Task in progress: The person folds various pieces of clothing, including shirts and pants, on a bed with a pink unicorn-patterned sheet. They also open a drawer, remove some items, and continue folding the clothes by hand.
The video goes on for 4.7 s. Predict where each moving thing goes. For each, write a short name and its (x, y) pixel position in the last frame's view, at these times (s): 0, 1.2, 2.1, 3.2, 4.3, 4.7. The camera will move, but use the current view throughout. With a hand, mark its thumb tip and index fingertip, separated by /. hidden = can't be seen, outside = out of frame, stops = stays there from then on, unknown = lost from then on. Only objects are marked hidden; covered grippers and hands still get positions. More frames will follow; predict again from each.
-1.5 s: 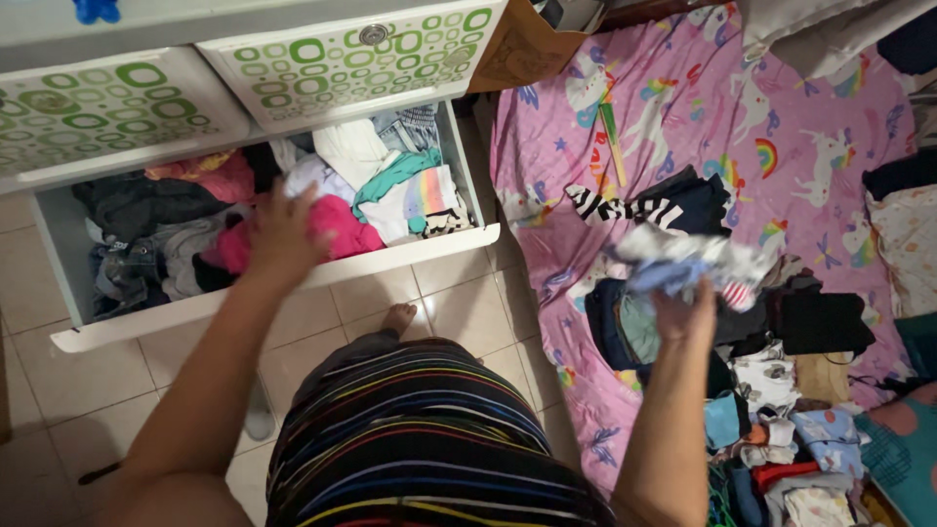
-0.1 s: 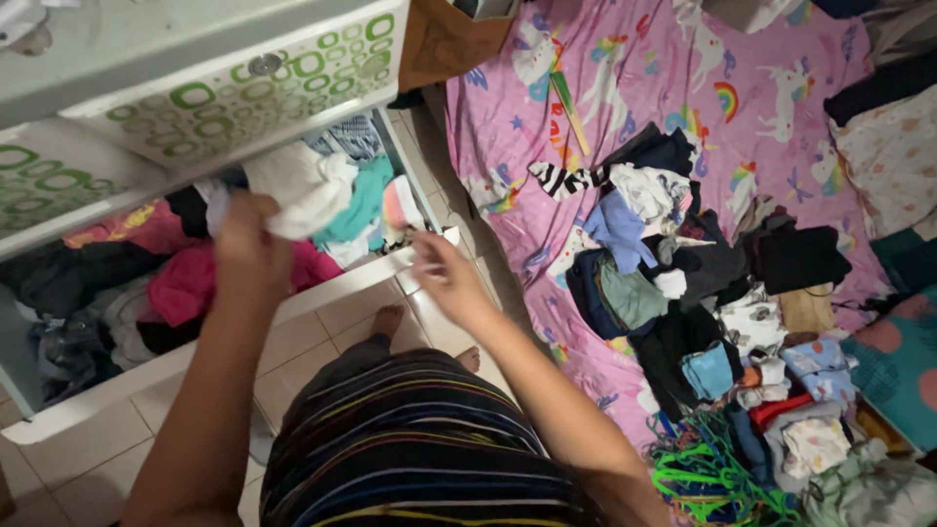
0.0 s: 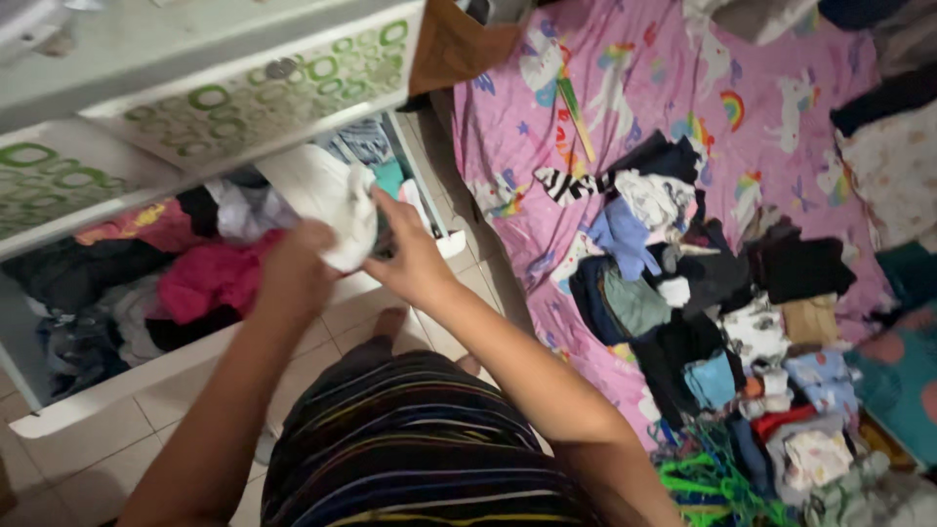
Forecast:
white plastic drawer: (231, 271) (231, 271) (397, 212) (575, 337) stops
small white top with lettering: (328, 202) (439, 285) (603, 408) (582, 322) (554, 355) (568, 333)
left hand: (326, 257)/(327, 240) (393, 246)/(392, 213) (366, 267)/(367, 264) (557, 337)/(557, 320) (542, 334)/(550, 342) (560, 254)/(580, 267)
right hand: (371, 265)/(381, 208) (524, 271)/(511, 259) (668, 448)/(656, 425) (570, 397)/(600, 382) (553, 367)/(550, 359) (623, 397)/(617, 388)

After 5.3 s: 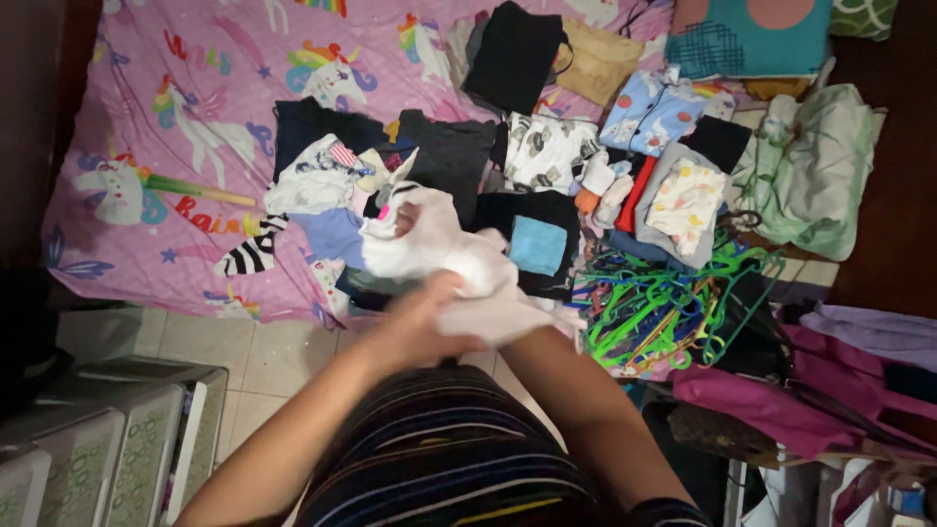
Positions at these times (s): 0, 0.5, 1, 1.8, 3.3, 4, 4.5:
small white top with lettering: (454, 271) (403, 286) (311, 259) (346, 285) (328, 289) (333, 307) (327, 292)
left hand: (478, 337)/(474, 296) (316, 234)/(359, 224) (292, 247)/(307, 219) (334, 235)/(344, 210) (360, 251)/(360, 220) (378, 267)/(377, 243) (381, 272)/(379, 252)
right hand: (422, 235)/(403, 233) (400, 250)/(380, 250) (471, 240)/(450, 227) (433, 237)/(397, 243) (408, 267)/(396, 248) (424, 260)/(394, 246) (386, 291)/(377, 246)

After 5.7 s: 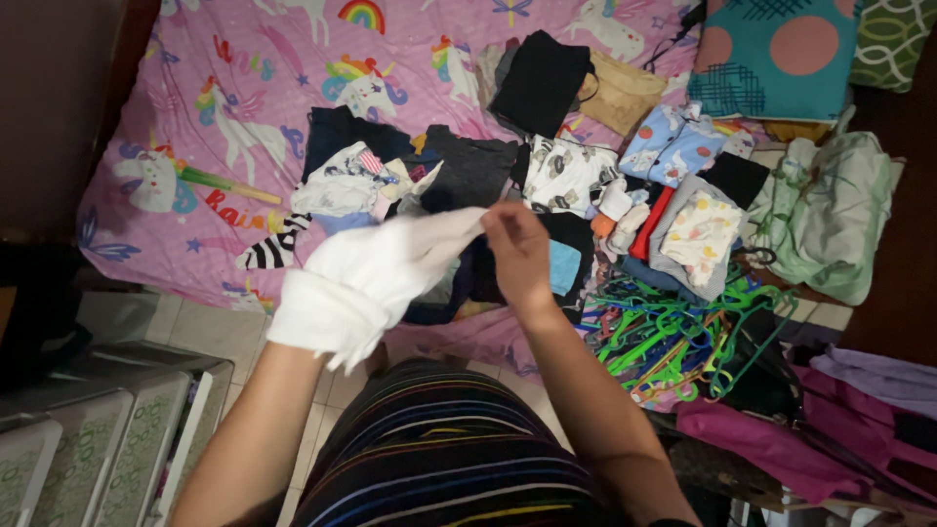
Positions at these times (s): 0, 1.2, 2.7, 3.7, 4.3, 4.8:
small white top with lettering: (366, 283) (397, 226) (421, 240) (388, 217) (437, 233) (451, 261)
left hand: (406, 268)/(402, 260) (299, 244)/(313, 230) (310, 189)/(313, 183) (277, 134)/(281, 138) (405, 194)/(402, 186) (415, 306)/(417, 288)
right hand: (477, 223)/(479, 219) (513, 187)/(502, 169) (544, 179)/(535, 168) (523, 221)/(523, 218) (499, 243)/(507, 177) (475, 212)/(476, 206)

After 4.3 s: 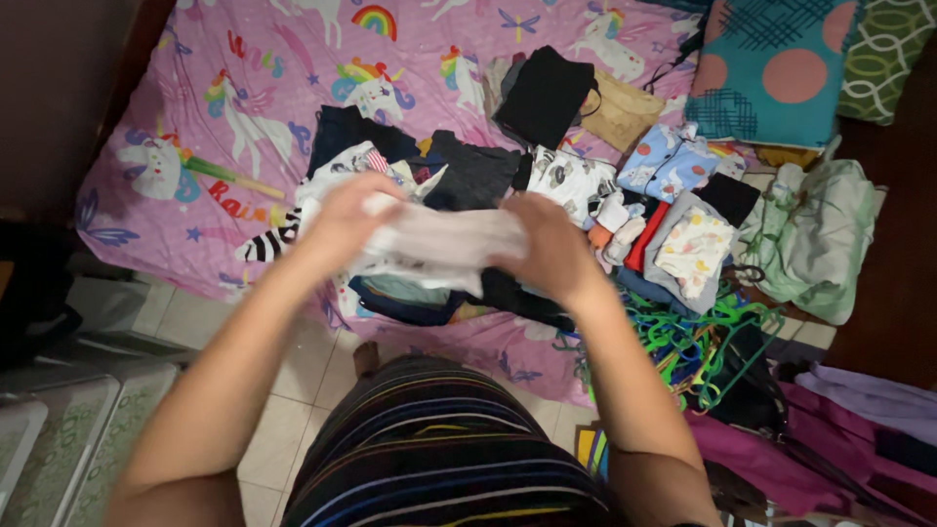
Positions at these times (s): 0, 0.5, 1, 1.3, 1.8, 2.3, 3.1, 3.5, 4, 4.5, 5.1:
small white top with lettering: (432, 246) (444, 274) (451, 246) (431, 220) (444, 266) (424, 292) (425, 284) (437, 275) (432, 229) (432, 225) (447, 244)
left hand: (403, 208)/(400, 201) (408, 316)/(410, 300) (355, 261)/(350, 255) (317, 203)/(338, 197) (359, 259)/(374, 229) (389, 262)/(414, 245) (364, 254)/(381, 256) (342, 246)/(351, 237) (319, 202)/(332, 201) (315, 205)/(327, 204) (343, 251)/(332, 229)
right hand: (491, 258)/(500, 196) (469, 227)/(470, 222) (556, 225)/(556, 209) (570, 221)/(566, 203) (572, 266)/(561, 255) (436, 303)/(440, 270) (509, 251)/(508, 251) (557, 234)/(555, 211) (555, 222)/(546, 218) (555, 214)/(546, 214) (565, 257)/(570, 243)

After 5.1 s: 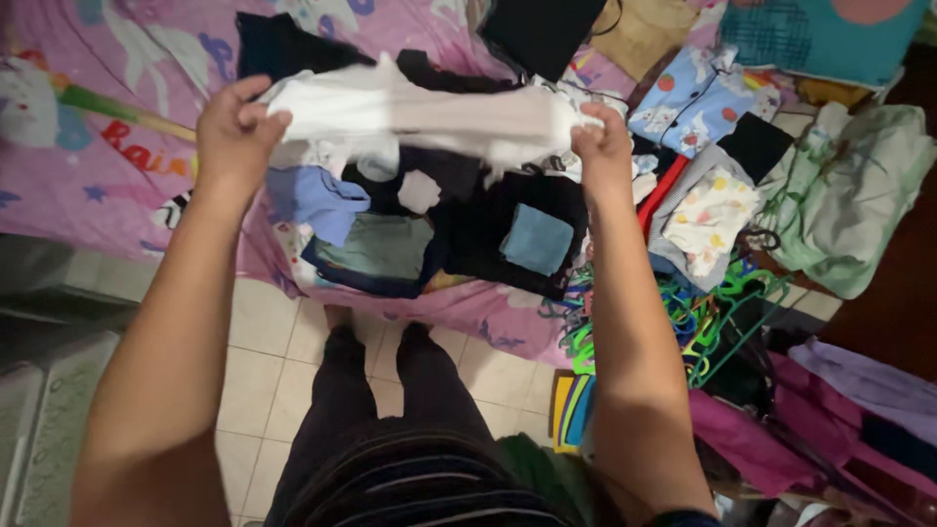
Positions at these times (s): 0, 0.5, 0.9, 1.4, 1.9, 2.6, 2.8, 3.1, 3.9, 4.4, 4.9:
small white top with lettering: (425, 117) (421, 249) (421, 285) (427, 304) (429, 329) (429, 326) (429, 325) (427, 326) (410, 327) (386, 328) (306, 357)
left hand: (284, 126)/(265, 93) (332, 313)/(323, 297) (337, 276)/(325, 266) (359, 262)/(354, 260) (345, 343)/(353, 346) (430, 352)/(433, 306) (431, 351)/(431, 304) (436, 353)/(437, 307) (396, 329)/(384, 311) (365, 333)/(380, 341) (299, 368)/(306, 355)
right hand: (574, 137)/(581, 117) (518, 298)/(521, 283) (510, 252)/(514, 246) (500, 257)/(506, 248) (525, 338)/(512, 321) (491, 320)/(495, 300) (493, 321)/(498, 306) (502, 326)/(511, 317) (440, 318)/(451, 301) (402, 362)/(411, 330) (371, 440)/(353, 407)

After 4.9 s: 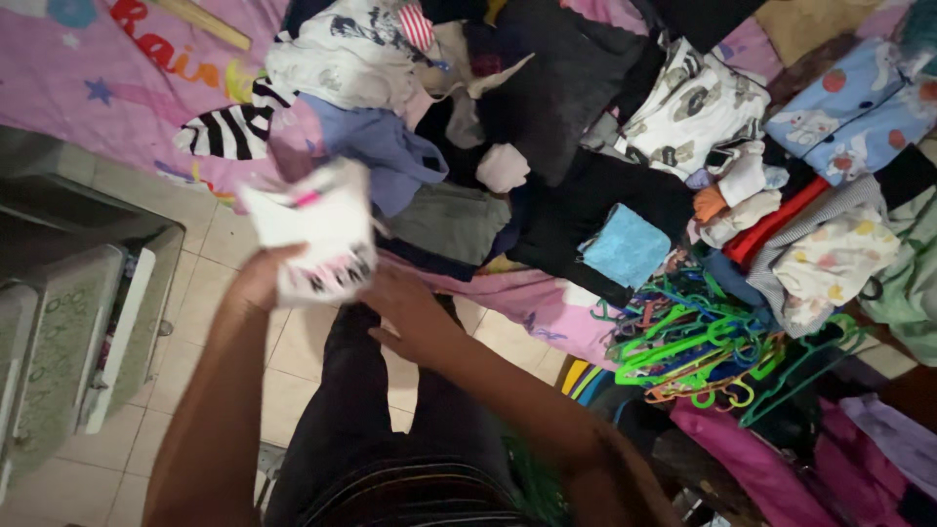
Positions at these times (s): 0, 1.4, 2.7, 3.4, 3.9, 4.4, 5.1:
small white top with lettering: (312, 234) (116, 119) stops
white T-shirt with flag print: (351, 56) (338, 50) (648, 9) (561, 72) outside outside (592, 77)
left hand: (303, 246)/(312, 234) (324, 5)/outside outside outside unknown
right hand: (377, 335)/(362, 296) (452, 240)/(451, 226) outside outside outside outside outside

